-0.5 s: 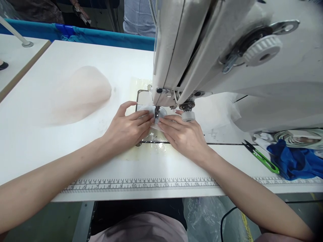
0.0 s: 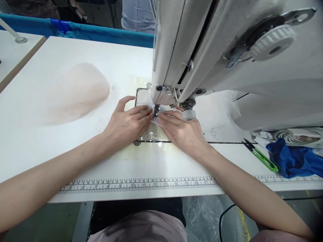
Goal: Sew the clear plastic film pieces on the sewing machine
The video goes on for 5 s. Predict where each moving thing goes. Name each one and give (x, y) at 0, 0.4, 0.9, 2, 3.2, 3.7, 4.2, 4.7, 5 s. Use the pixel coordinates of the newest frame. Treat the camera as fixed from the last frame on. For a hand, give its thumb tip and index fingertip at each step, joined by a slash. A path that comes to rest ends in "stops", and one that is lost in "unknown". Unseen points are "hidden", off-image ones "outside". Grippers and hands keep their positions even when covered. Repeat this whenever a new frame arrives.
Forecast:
clear plastic film piece: (155, 120) (154, 119) (155, 120) (156, 123) (157, 129) stops
left hand: (150, 119)/(156, 117) (149, 120)/(156, 116) (151, 122)/(155, 114) (154, 133)/(159, 123) (154, 145)/(157, 131) (148, 136)/(155, 127) (149, 135)/(155, 126) stops
right hand: (162, 123)/(158, 119) (163, 123)/(158, 119) (168, 121)/(160, 119) (163, 125)/(161, 119) (161, 136)/(160, 131) (163, 135)/(158, 137) (164, 133)/(159, 135) (163, 130)/(156, 130) (162, 130)/(157, 129)

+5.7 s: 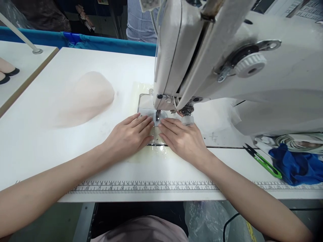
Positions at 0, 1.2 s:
clear plastic film piece: (156, 128) (154, 157)
left hand: (153, 135)/(155, 123) (148, 131)/(143, 129)
right hand: (162, 132)/(160, 126) (179, 135)/(169, 146)

